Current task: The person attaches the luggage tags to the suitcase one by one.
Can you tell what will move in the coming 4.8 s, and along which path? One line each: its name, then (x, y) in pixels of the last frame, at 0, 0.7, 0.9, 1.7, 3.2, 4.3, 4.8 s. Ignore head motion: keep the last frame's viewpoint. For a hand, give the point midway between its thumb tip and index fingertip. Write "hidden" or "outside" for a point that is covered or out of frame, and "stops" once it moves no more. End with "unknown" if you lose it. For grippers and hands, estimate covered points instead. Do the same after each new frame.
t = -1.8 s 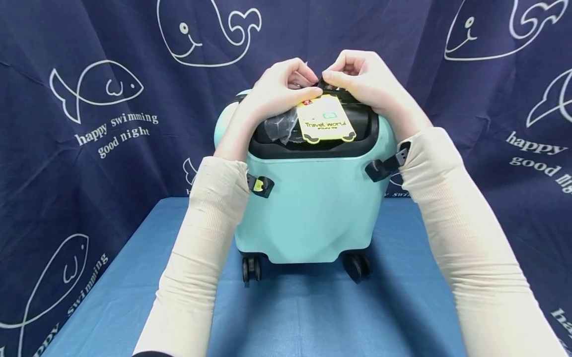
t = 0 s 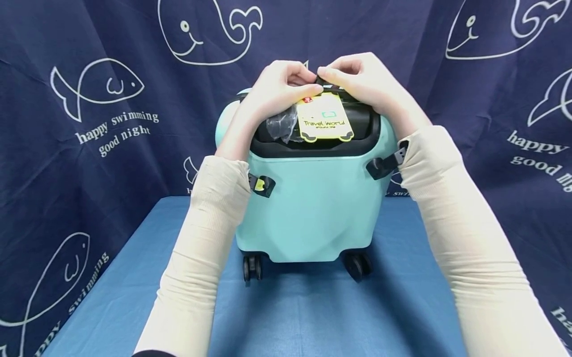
left hand: (323, 85) (323, 84) (320, 81) (323, 127) (313, 124) (311, 128) (307, 122)
right hand: (327, 75) (330, 69) (329, 69) (327, 69) (315, 76) (316, 78) (324, 66)

